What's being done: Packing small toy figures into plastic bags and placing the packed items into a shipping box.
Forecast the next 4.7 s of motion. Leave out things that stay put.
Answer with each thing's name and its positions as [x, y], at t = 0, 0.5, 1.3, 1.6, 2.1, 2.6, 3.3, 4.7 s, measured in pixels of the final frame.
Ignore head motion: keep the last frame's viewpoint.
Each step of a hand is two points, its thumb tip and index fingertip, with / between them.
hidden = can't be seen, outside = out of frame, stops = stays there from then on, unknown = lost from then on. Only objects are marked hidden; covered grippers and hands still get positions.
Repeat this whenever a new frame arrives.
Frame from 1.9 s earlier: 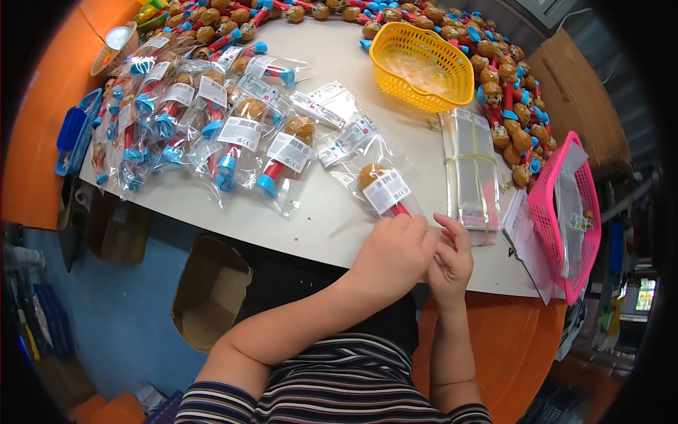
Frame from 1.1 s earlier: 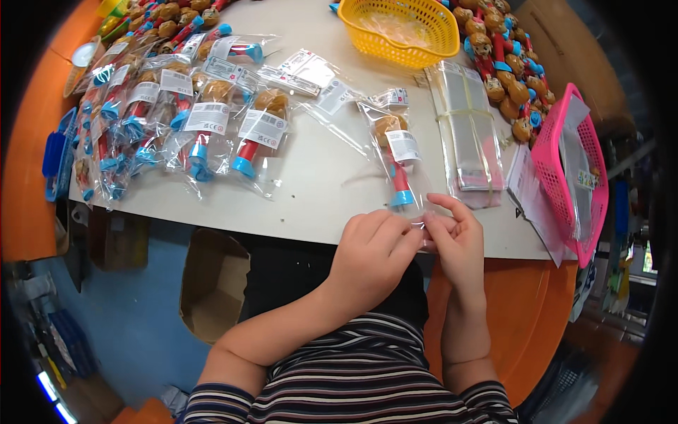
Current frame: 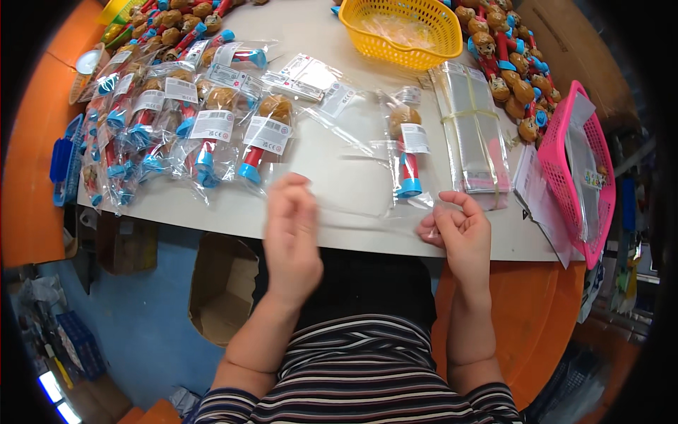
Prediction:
bagged toy figure with barcode label: [409, 146] [411, 148] [406, 153] [404, 146] [401, 148] [399, 149] [399, 164] [397, 212]
thin clear adhesive backing strip: [352, 214] [386, 146] outside hidden hidden hidden hidden hidden
left hand: [322, 203]/[324, 203] [376, 138]/[371, 136] outside [392, 197]/[417, 183] [370, 241]/[378, 233] [368, 246]/[392, 239] [372, 253]/[370, 248] [342, 302]/[318, 257]
right hand: [439, 207]/[439, 196] [433, 212]/[432, 200] [444, 209]/[441, 196] [441, 214]/[443, 196] [440, 226]/[443, 204] [433, 250]/[435, 242] [426, 254]/[434, 249] [422, 268]/[411, 242]

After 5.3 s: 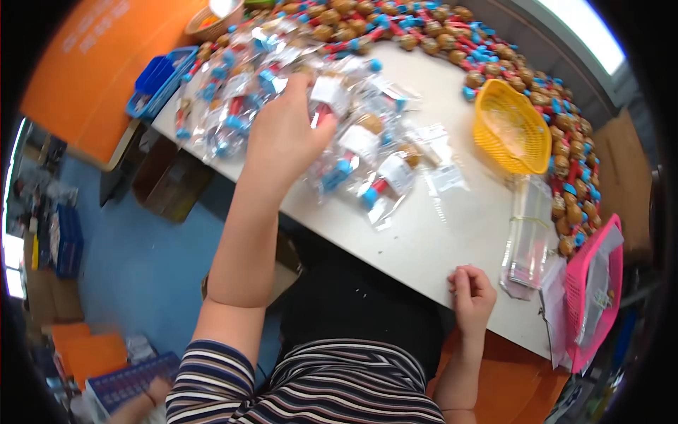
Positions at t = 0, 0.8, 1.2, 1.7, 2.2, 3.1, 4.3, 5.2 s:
bagged toy figure with barcode label: [327, 98] [349, 103] stops
clear plastic bag with barcode label: [446, 178] [470, 178] [479, 192] [498, 195] [492, 191] [496, 201] [497, 215] [481, 214]
toy figure with brown head, red stem and blue base: hidden hidden hidden [578, 162] [593, 192] [505, 289] [503, 261] [488, 231]
left hand: [324, 120]/[307, 86] [485, 238]/[488, 212] [484, 237]/[491, 213] [485, 231]/[497, 221] [484, 227]/[497, 219] [497, 240]/[502, 236] [504, 267]/[514, 259] [487, 268]/[496, 260]
right hand: [461, 273]/[457, 271] [494, 206]/[489, 219] [497, 211]/[496, 228] [565, 157]/[580, 150] [605, 192]/[607, 185] [523, 297]/[508, 299] [514, 277]/[500, 272] [491, 274]/[511, 261]

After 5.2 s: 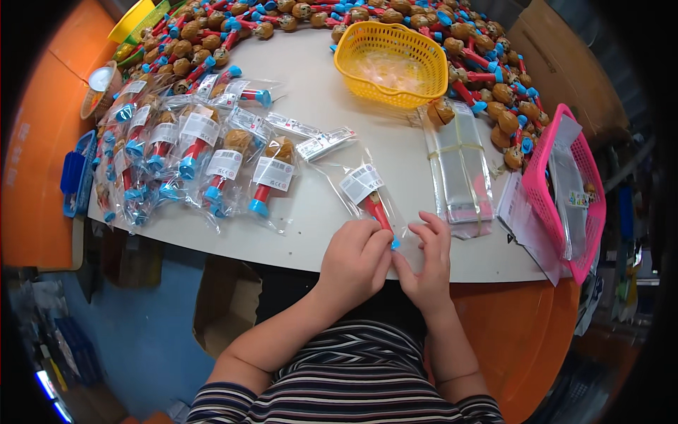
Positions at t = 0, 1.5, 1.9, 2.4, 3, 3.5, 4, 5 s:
clear plastic bag with barcode label: [360, 184] [357, 174] [363, 186] [367, 189] [373, 192] [373, 184] [378, 180] [369, 201]
toy figure with brown head, red stem and blue base: [372, 204] [362, 180] [364, 194] [367, 197] [374, 199] [376, 194] [380, 186] [371, 211]
left hand: [386, 246]/[389, 236] [378, 236]/[381, 220] [359, 266]/[360, 253] [388, 267]/[386, 258] [390, 265]/[388, 262] [261, 210]/[261, 205] [384, 61]/[378, 51] [372, 98]/[373, 79]
right hand: [401, 246]/[419, 224] [386, 220]/[391, 194] [402, 246]/[402, 226] [397, 248]/[400, 232] [403, 250]/[415, 243] [409, 243]/[422, 241] [414, 241]/[423, 239] [398, 266]/[405, 265]

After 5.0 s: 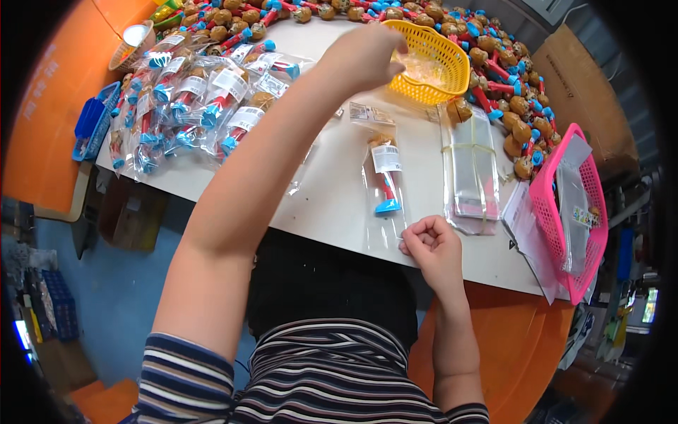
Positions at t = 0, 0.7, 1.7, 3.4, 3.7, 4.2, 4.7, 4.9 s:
clear plastic bag with barcode label: [386, 164] [391, 172] [381, 192] [388, 193] [391, 198] [368, 213] [355, 218] [348, 222]
toy figure with brown head, red stem and blue base: [386, 175] [389, 180] [389, 200] [389, 202] [394, 211] [372, 226] [364, 225] [356, 230]
left hand: [400, 69]/[403, 54] [365, 239]/[375, 229] [359, 253]/[366, 247] [399, 162]/[341, 124] [392, 162]/[347, 128] [380, 188]/[334, 155] [359, 193]/[305, 168] [354, 200]/[290, 167]
right hand: [406, 234]/[413, 234] [421, 233]/[425, 231] [423, 253]/[410, 239] [402, 240]/[418, 218] [396, 242]/[411, 225] [393, 249]/[403, 219] [380, 264]/[387, 246] [371, 266]/[382, 246]

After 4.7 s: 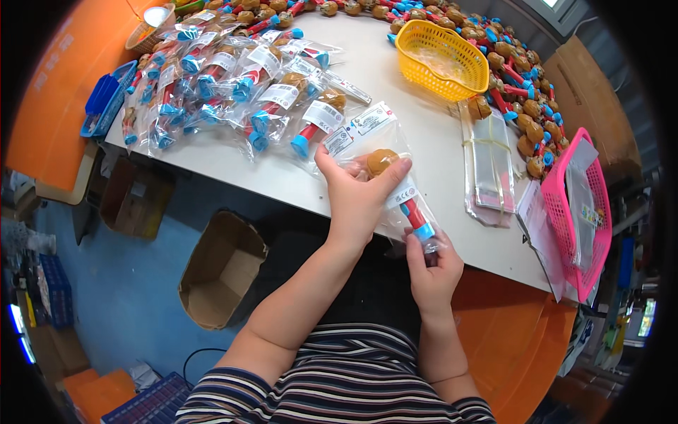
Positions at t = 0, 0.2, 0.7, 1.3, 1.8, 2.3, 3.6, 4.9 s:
clear plastic bag with barcode label: [394, 189] [388, 191] [368, 194] [356, 203] [357, 206] [387, 204] [430, 221] [238, 249]
toy figure with brown head, red stem and blue base: [403, 196] [395, 199] [376, 204] [360, 212] [367, 209] [384, 216] [425, 230] [245, 255]
left hand: [404, 160]/[344, 138] [399, 165]/[332, 133] [368, 157]/[342, 135] [365, 176]/[338, 146] [345, 185]/[359, 135] [404, 200]/[372, 163] [393, 219]/[384, 207] [227, 283]/[215, 200]
right hand: [414, 237]/[421, 221] [405, 240]/[417, 220] [402, 250]/[390, 227] [368, 257]/[382, 233] [407, 254]/[405, 224] [405, 255]/[402, 229] [391, 269]/[385, 224] [284, 285]/[285, 240]

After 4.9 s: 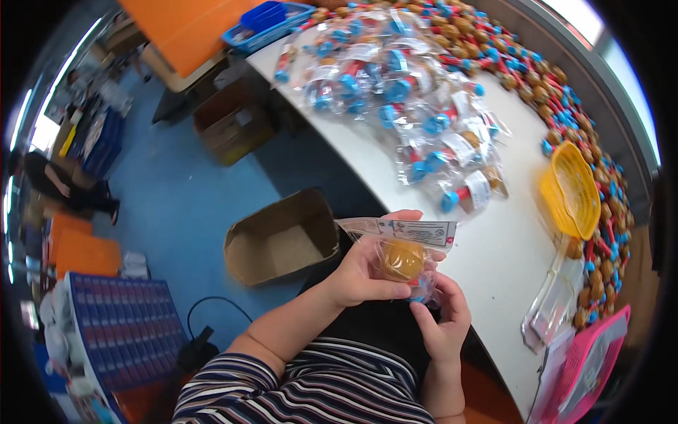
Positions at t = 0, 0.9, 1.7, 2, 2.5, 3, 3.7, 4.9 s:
bagged toy figure with barcode label: [413, 81] [413, 81] [413, 81] [413, 81] [413, 81] [413, 81] [302, 72] [267, 163]
clear plastic bag with barcode label: [406, 262] [270, 238] [298, 271] [275, 225] [305, 232] hidden hidden hidden
toy figure with brown head, red stem and blue base: [409, 270] [275, 246] [296, 279] [280, 230] hidden hidden hidden hidden
bagged toy figure with barcode label: [475, 190] [474, 194] [362, 258] [292, 229] [314, 241] hidden hidden hidden
bagged toy figure with barcode label: [488, 118] [488, 118] [488, 118] [488, 118] [488, 118] [488, 118] [416, 30] [381, 39]
left hand: [406, 290]/[420, 216] [258, 220]/[280, 214] [285, 273]/[319, 254] [292, 215]/[293, 218] [320, 229]/[313, 228] [286, 89]/[272, 79] [287, 43]/[293, 43] [269, 64]/[251, 63]
right hand: [411, 306]/[434, 274] [439, 207]/[480, 189] [320, 304]/[321, 285] [347, 246]/[342, 231] [364, 219]/[370, 179] [367, 208]/[380, 173] [392, 20]/[411, 11] [349, 189]/[342, 182]

